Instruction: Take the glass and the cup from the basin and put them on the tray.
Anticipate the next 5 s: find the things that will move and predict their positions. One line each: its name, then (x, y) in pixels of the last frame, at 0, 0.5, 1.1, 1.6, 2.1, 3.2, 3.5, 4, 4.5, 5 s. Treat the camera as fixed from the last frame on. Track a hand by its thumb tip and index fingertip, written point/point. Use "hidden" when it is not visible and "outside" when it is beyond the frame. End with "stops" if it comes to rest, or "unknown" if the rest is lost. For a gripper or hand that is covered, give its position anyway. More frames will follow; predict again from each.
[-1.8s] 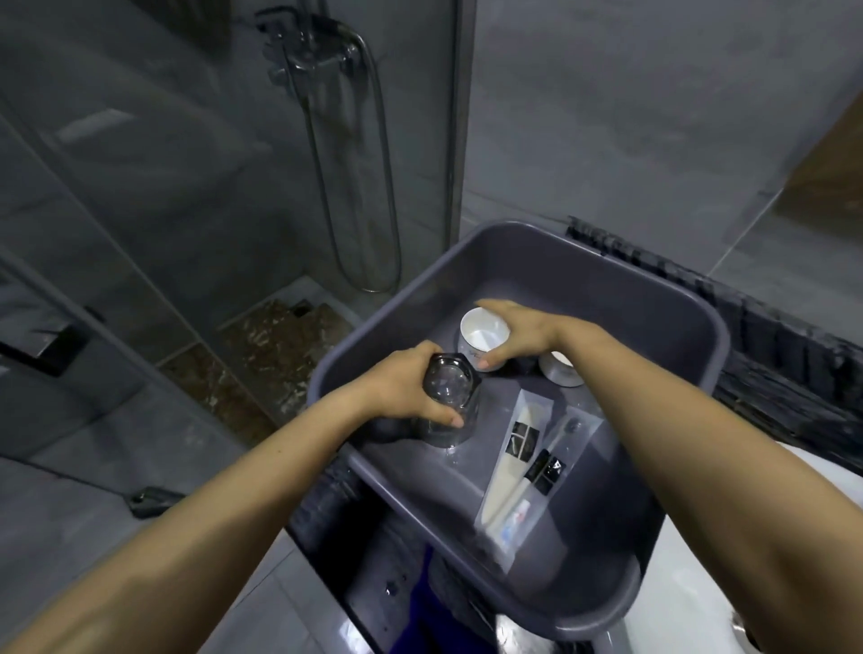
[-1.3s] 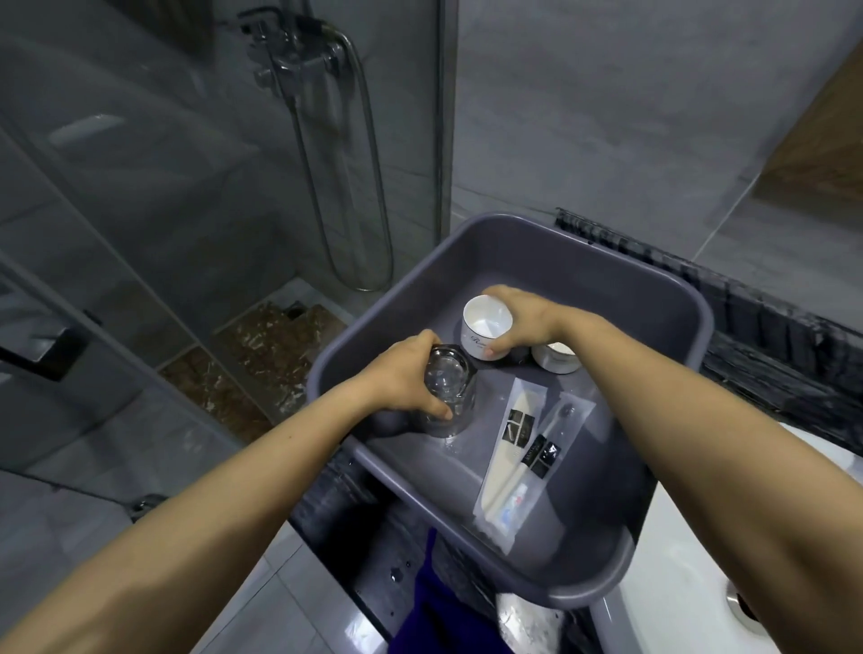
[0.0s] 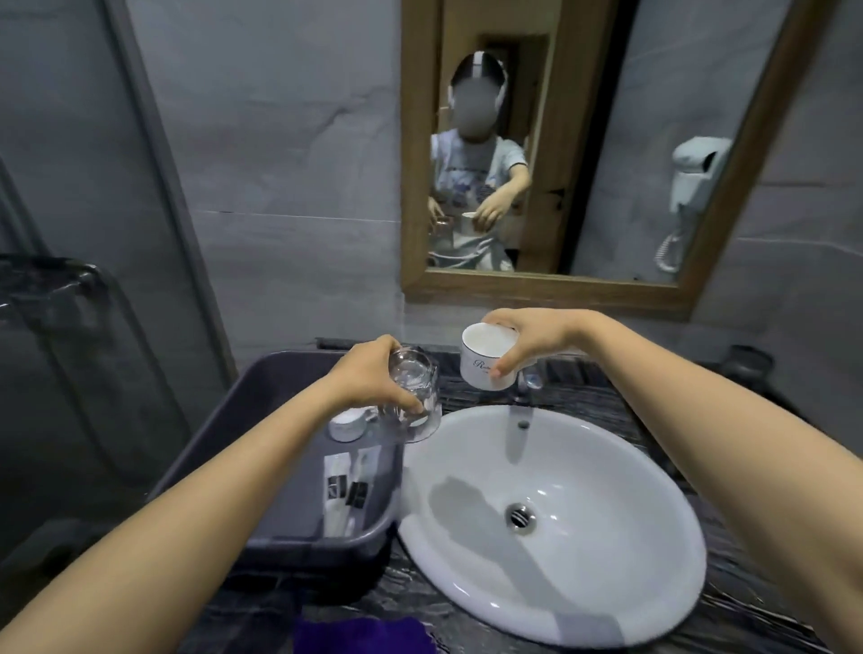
clear drinking glass: (414, 392) (599, 454) (703, 419) (693, 368) (686, 364) stops
white cup with handle: (488, 356) (712, 463) (838, 481) (798, 434) (762, 417) (760, 414) (757, 411) (756, 410) (753, 401) (735, 409)
left hand: (425, 410)/(405, 360) (621, 472)/(593, 420) (736, 430)/(694, 389) (717, 375)/(688, 346) (707, 371)/(679, 341) (709, 376)/(685, 354) (709, 374)/(678, 341) (710, 372)/(676, 331) (755, 423)/(746, 381) (746, 428)/(723, 392)
right hand: (492, 375)/(480, 337) (726, 494)/(702, 444) (848, 509)/(824, 467) (798, 448)/(799, 403) (757, 428)/(765, 393) (758, 425)/(762, 388) (754, 423)/(757, 386) (754, 421)/(753, 387) (754, 416)/(743, 385) (776, 420)/(767, 403)

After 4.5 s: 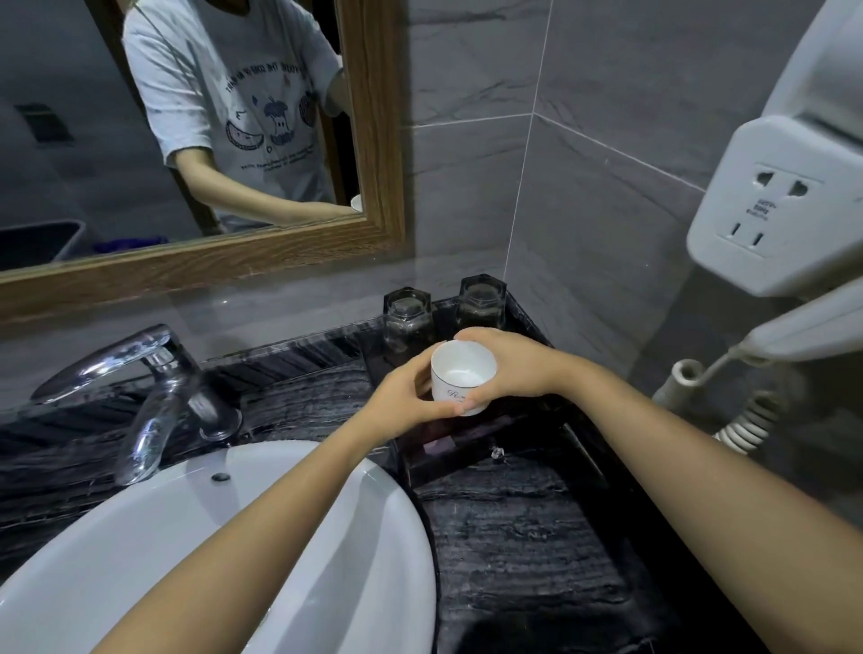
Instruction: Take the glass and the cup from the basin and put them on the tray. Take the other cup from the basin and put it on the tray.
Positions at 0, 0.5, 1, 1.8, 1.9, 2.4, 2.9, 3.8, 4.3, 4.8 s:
white cup with handle: (462, 376) (456, 381) (491, 371) (501, 368) (501, 368) (501, 368) hidden hidden hidden hidden
left hand: (464, 411)/(457, 345) (461, 413)/(443, 359) (499, 400)/(479, 352) (482, 389)/(454, 352) (460, 400)/(436, 370) (267, 542)/(255, 514) outside outside outside outside
right hand: (457, 407)/(452, 354) (498, 384)/(491, 358) (528, 362)/(524, 356) (526, 388)/(543, 362) (518, 406)/(539, 374) (390, 559)/(405, 514) outside outside outside outside

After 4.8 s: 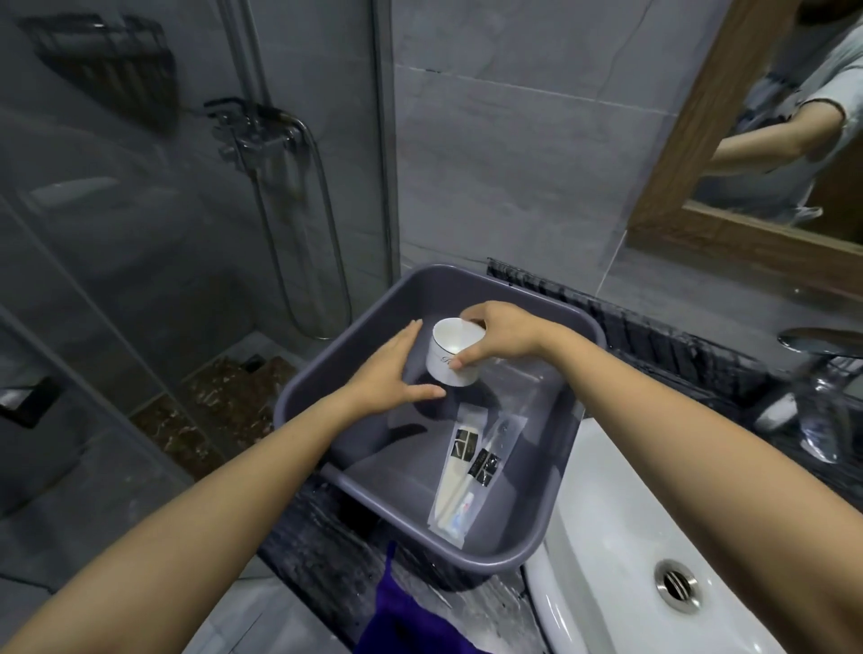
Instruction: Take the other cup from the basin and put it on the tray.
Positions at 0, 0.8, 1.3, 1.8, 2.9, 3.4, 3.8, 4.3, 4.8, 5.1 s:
white cup with handle: (456, 351) (399, 349) (378, 346) (375, 341) (397, 325) (533, 268) outside outside outside outside
packaged toothbrush: (483, 471) (483, 471) (482, 469) (467, 458) (477, 419) (662, 331) outside outside outside outside
packaged comb: (461, 453) (461, 453) (461, 453) (456, 454) (468, 415) (643, 323) outside outside outside outside
left hand: (444, 392)/(418, 318) (420, 381)/(396, 336) (387, 372)/(371, 331) (386, 367)/(368, 325) (409, 352)/(392, 306) (552, 310)/(531, 248) outside/(852, 306) outside outside outside
right hand: (449, 365)/(461, 341) (478, 359)/(491, 379) (499, 424)/(515, 411) (482, 399)/(476, 394) (486, 360)/(484, 353) (668, 248)/(677, 247) outside outside outside outside

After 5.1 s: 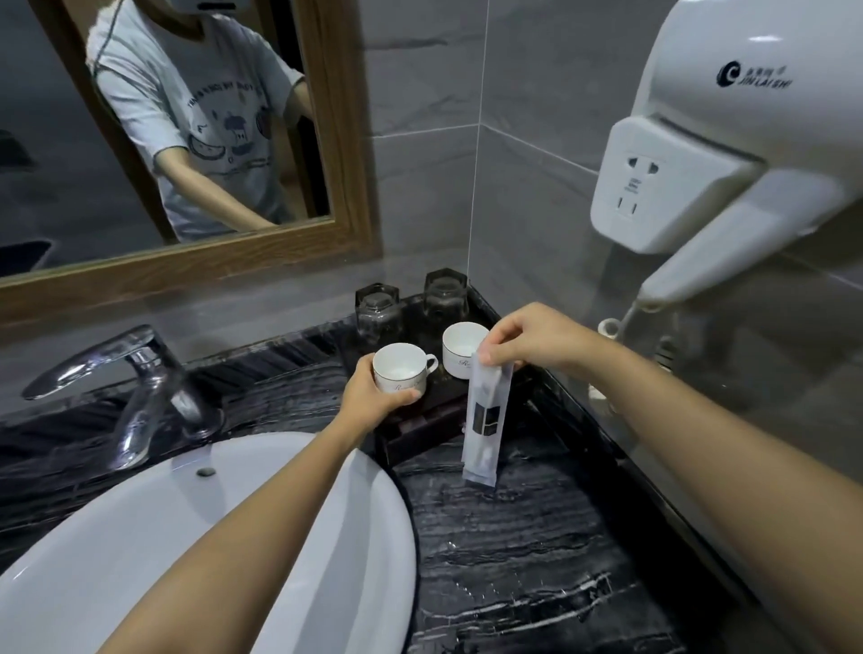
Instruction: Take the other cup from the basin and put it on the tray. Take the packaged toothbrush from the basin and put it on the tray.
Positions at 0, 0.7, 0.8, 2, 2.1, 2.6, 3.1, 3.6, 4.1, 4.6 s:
packaged toothbrush: (487, 419) (469, 415) (463, 412) (374, 422) (368, 422) (384, 427) (437, 438) (461, 442) (467, 445) (464, 439)
packaged comb: (480, 418) (463, 414) (456, 411) (367, 418) (363, 420) (378, 425) (432, 435) (455, 438) (460, 442) (455, 436)
dark tray drawer: (449, 430) (449, 430) (449, 430) (457, 419) (457, 416) (465, 423) (488, 442) (497, 454) stops
left hand: (420, 396)/(387, 358) (415, 383)/(376, 339) (420, 376)/(397, 338) (358, 394)/(366, 401) (353, 396)/(361, 403) (369, 398)/(376, 402) (424, 409)/(427, 417) (446, 412)/(451, 416) (454, 416)/(457, 416) (443, 413)/(444, 414)
right hand: (483, 357)/(482, 358) (466, 355)/(462, 355) (455, 352)/(453, 354) (460, 428)/(475, 421) (459, 424)/(472, 424) (473, 443)/(481, 447) (495, 478)/(507, 485) (505, 500)/(518, 506) (469, 457)/(478, 450) (476, 438)/(472, 439)

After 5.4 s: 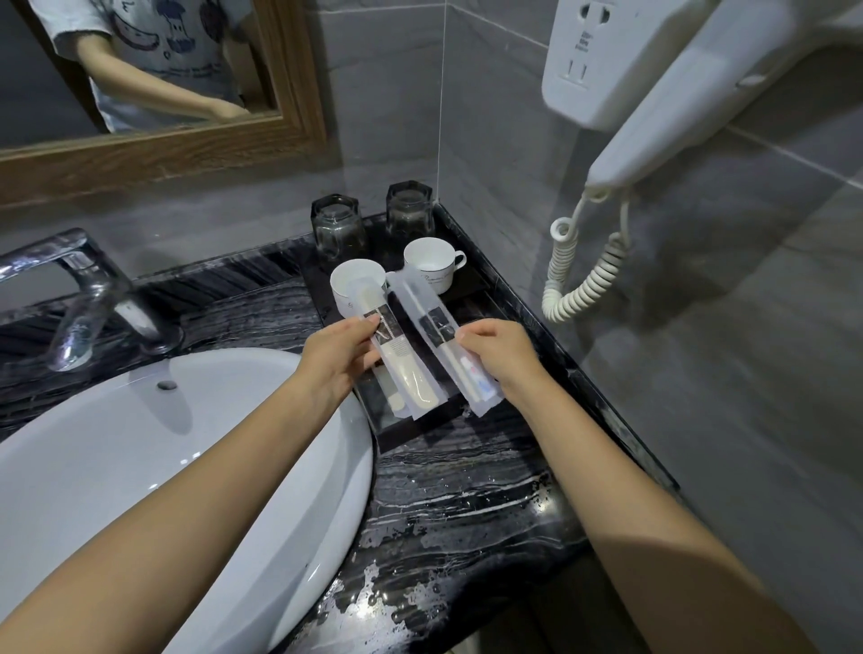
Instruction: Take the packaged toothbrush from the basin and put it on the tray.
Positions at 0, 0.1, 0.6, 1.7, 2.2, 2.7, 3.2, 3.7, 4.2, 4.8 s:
packaged toothbrush: (442, 333) (457, 338) (470, 357) (457, 339) (448, 315) stops
packaged comb: (395, 345) (386, 345) (366, 330) (397, 335) (429, 335) (439, 349) (420, 347) (419, 350) (415, 341) (415, 341)
left hand: (381, 321)/(381, 320) (372, 319)/(371, 318) (350, 310)/(350, 308) (380, 319)/(384, 320) (394, 324)/(397, 321) (350, 329)/(338, 313) (361, 344)/(351, 314) stops
right hand: (460, 333)/(454, 333) (471, 340)/(464, 339) (485, 357)/(489, 358) (450, 322)/(453, 324) (437, 350)/(437, 351) (441, 354)/(451, 352) (436, 351)/(439, 355) (447, 353)/(442, 358) (471, 351)/(474, 352) (460, 401)/(469, 404)

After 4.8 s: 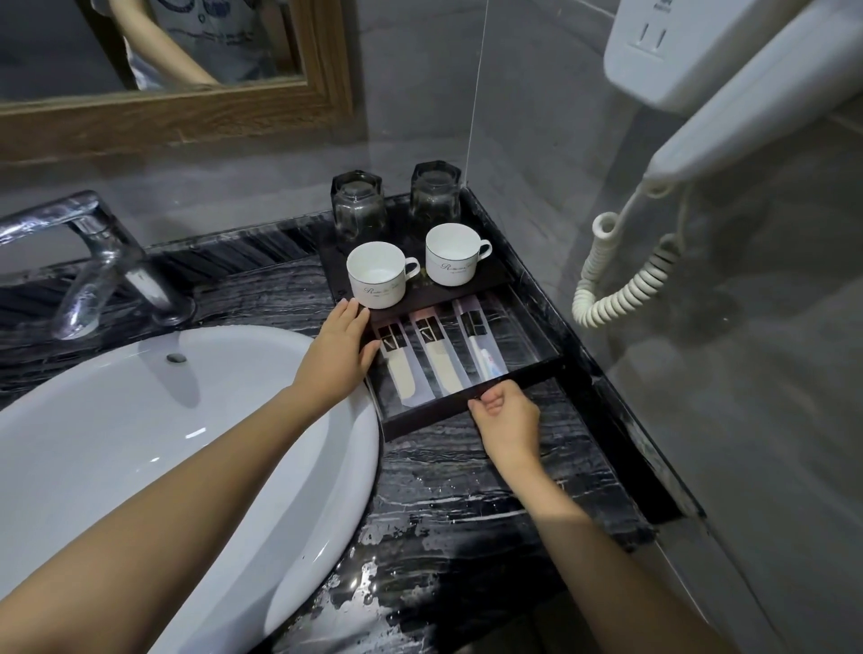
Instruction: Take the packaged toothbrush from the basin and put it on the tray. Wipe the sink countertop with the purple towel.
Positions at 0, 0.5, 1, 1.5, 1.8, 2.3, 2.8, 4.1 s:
dark tray drawer: (461, 359) (452, 338) (440, 324) (436, 318) (432, 312) stops
left hand: (376, 338)/(362, 302) (376, 328)/(363, 306) (378, 334)/(361, 306) (378, 338)/(361, 305) (384, 351)/(358, 307) (287, 415)/(272, 372) outside outside
right hand: (474, 399)/(483, 403) (455, 356)/(465, 360) (436, 325)/(445, 328) (431, 320)/(440, 324) (422, 331)/(443, 318) (353, 390)/(383, 364) outside outside

